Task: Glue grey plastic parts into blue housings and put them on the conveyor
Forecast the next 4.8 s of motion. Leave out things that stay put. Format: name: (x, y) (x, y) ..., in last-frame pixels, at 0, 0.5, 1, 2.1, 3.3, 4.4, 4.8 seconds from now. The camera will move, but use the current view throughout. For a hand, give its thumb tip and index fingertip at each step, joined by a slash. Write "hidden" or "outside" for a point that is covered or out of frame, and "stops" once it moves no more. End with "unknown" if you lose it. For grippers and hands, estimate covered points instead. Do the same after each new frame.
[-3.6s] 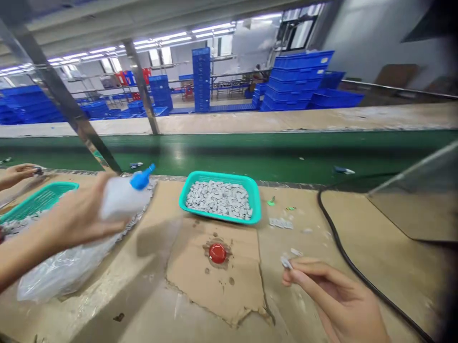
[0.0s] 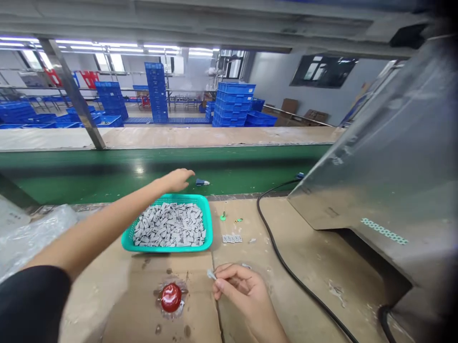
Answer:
blue housing with grey tip: (202, 182) (170, 180) (98, 272) (110, 280) (116, 309) (101, 277) (121, 264)
small grey plastic part: (211, 274) (199, 276) (171, 290) (161, 291) (151, 297) (93, 286) (119, 271)
left hand: (190, 185)/(193, 177) (174, 192)/(176, 181) (118, 271)/(118, 271) (122, 284)/(120, 278) (125, 314)/(138, 305) (91, 272)/(113, 250) (105, 265)/(113, 244)
right hand: (215, 279)/(219, 282) (208, 282)/(203, 289) (181, 297)/(174, 302) (177, 305)/(160, 308) (159, 308)/(148, 310) (191, 228)/(181, 223) (188, 221)/(181, 223)

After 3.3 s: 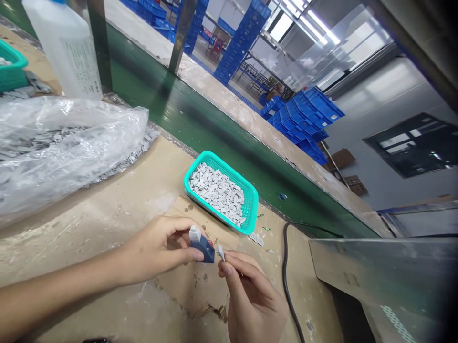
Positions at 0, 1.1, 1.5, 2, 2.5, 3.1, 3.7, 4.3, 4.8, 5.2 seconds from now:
blue housing with grey tip: (203, 245) (179, 205) (187, 202) (201, 110) (172, 115) stops
blue housing with grey tip: (282, 196) (282, 196) (282, 196) (282, 196) (282, 196) (249, 187) (170, 191) (174, 201) (185, 219) (187, 239)
small grey plastic part: (220, 252) (177, 209) (192, 209) hidden hidden hidden hidden hidden hidden hidden
small grey plastic part: hidden hidden hidden (274, 220) (277, 249) (246, 260) (222, 250) (212, 250) (227, 253) (214, 251)
left hand: (204, 252)/(208, 250) (186, 199)/(193, 189) (190, 198)/(189, 181) (211, 127)/(213, 113) (244, 160)/(245, 155) (246, 186)/(250, 172) (175, 199)/(174, 183) (177, 206)/(181, 185) (187, 226)/(191, 215) (190, 246)/(192, 234)
right hand: (224, 264)/(222, 262) (248, 212)/(239, 202) (240, 203)/(231, 199) (275, 222)/(271, 220) (279, 254)/(277, 258) (244, 266)/(243, 256) (227, 258)/(225, 258) (217, 260)/(211, 259) (228, 267)/(224, 265) (224, 262)/(218, 259)

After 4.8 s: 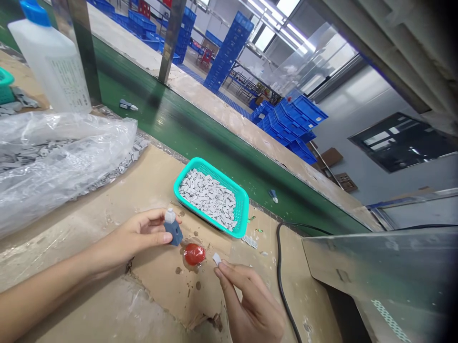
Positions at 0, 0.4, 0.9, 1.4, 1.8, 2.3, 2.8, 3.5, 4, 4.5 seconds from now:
blue housing with grey tip: (172, 227) (175, 246) (177, 253) (176, 256) (168, 239) (177, 241) (204, 141) (210, 139) stops
blue housing with grey tip: (273, 195) (273, 195) (273, 195) (273, 195) (273, 195) (273, 195) (273, 195) (238, 163) (340, 175) (203, 254)
small grey plastic part: (217, 258) (205, 257) (200, 258) (185, 259) (173, 244) hidden hidden hidden hidden hidden
small grey plastic part: hidden hidden hidden hidden hidden hidden hidden (248, 233) (248, 235) (206, 281)
left hand: (176, 234)/(181, 223) (179, 254)/(181, 242) (181, 262)/(186, 251) (183, 266)/(187, 254) (174, 229)/(179, 210) (175, 231)/(187, 220) (193, 150)/(191, 143) (234, 161)/(232, 158) (224, 156)/(224, 159) (212, 266)/(215, 256)
right hand: (218, 272)/(214, 270) (215, 268)/(209, 265) (205, 271)/(201, 264) (192, 271)/(183, 265) (190, 272)/(187, 246) (230, 213)/(223, 210) (237, 212)/(230, 212) (253, 241)/(245, 233) (250, 238)/(246, 231) (213, 292)/(209, 294)

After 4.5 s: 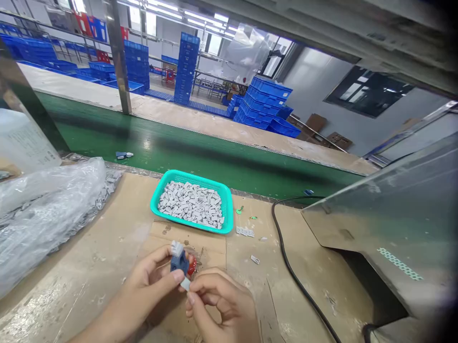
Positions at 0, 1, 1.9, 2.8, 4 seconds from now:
blue housing with grey tip: (179, 258) (158, 253) (157, 245) (165, 261) (152, 249)
small grey plastic part: (185, 284) (192, 261) (190, 256) (179, 265) (156, 261)
left hand: (187, 268)/(192, 257) (172, 262)/(172, 248) (164, 248)/(170, 239) (173, 267)/(183, 253) (159, 246)/(170, 230)
right hand: (195, 293)/(188, 296) (200, 271)/(192, 269) (202, 269)/(192, 267) (188, 276)/(179, 271) (204, 259)/(201, 238)

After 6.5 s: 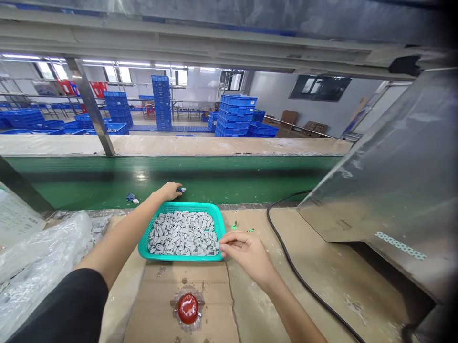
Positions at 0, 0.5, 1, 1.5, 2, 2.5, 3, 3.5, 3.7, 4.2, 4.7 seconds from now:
blue housing with grey tip: (180, 190) (152, 207) (123, 281) (115, 290) (113, 327) (116, 318) (129, 304) (131, 303) (133, 305) (138, 318) (130, 322)
small grey plastic part: hidden hidden hidden (197, 232) (152, 322) (178, 314) (186, 305) (184, 301) (182, 304) (164, 315) (151, 323)
left hand: (181, 185)/(180, 181) (155, 207)/(162, 200) (134, 276)/(145, 262) (127, 285)/(140, 269) (153, 319)/(134, 332) (149, 315)/(139, 319) (142, 299)/(150, 284) (148, 307)/(153, 292) (148, 305)/(155, 292) (153, 323)/(159, 310) (150, 326)/(153, 313)
right hand: (221, 242)/(220, 246) (201, 246)/(197, 246) (198, 242)/(198, 238) (201, 234)/(199, 239) (163, 325)/(146, 338) (189, 322)/(179, 324) (196, 313)/(186, 311) (195, 312)/(182, 312) (194, 312)/(180, 313) (178, 327)/(163, 320) (172, 333)/(149, 328)

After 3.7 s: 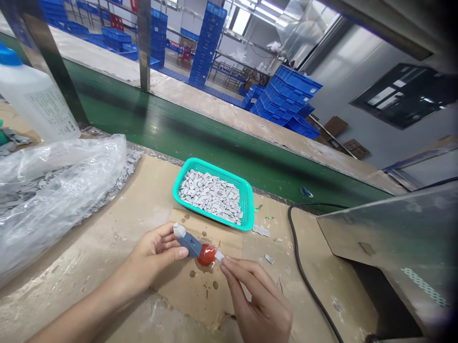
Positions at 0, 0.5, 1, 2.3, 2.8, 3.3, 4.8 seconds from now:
blue housing with grey tip: (188, 241) (193, 253) (192, 255) (185, 229) (184, 145) (181, 148) (181, 148)
blue housing with grey tip: (306, 192) (306, 192) (306, 192) (306, 192) (306, 192) (306, 192) (207, 243)
small grey plastic part: (219, 255) (208, 259) (200, 261) hidden hidden hidden hidden
left hand: (193, 245)/(197, 237) (198, 261)/(202, 253) (200, 263)/(202, 254) (176, 228)/(184, 209) (179, 151)/(179, 145) (271, 165)/(265, 162) (220, 241)/(210, 236)
right hand: (228, 265)/(218, 261) (218, 272)/(212, 263) (214, 274)/(204, 265) (240, 208)/(227, 203) (224, 205)/(225, 198) (233, 207)/(227, 199) (234, 256)/(225, 260)

